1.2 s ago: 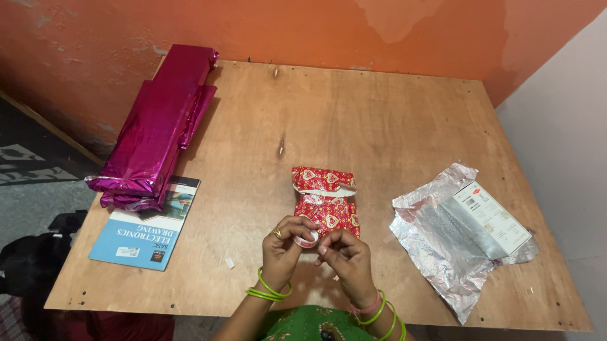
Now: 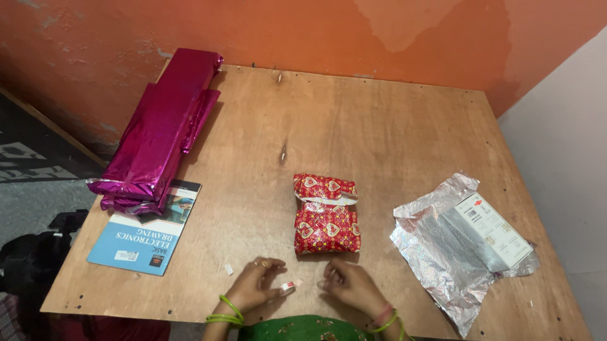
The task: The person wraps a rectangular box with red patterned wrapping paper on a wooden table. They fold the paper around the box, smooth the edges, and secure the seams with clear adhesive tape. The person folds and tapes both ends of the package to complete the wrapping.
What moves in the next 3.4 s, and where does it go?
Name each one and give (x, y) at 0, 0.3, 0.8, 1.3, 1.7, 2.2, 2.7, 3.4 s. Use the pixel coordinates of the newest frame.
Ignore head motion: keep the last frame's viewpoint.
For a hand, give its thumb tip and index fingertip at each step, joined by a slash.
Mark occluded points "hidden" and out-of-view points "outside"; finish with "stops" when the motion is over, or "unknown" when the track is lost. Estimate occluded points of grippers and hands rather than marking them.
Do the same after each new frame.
small white tape roll: (288, 285) (301, 294) stops
left hand: (282, 291)/(281, 264) (293, 239)/(286, 218) (312, 225)/(304, 200) (287, 233)/(304, 210) (286, 216)/(292, 201) (292, 203)/(300, 187) (299, 192)/(289, 176) (293, 238)/(285, 220)
right hand: (322, 282)/(329, 275) (353, 237)/(357, 231) (347, 224)/(353, 207) (362, 236)/(358, 222) (363, 226)/(358, 212) (356, 216)/(356, 195) (373, 204)/(370, 188) (342, 256)/(357, 233)

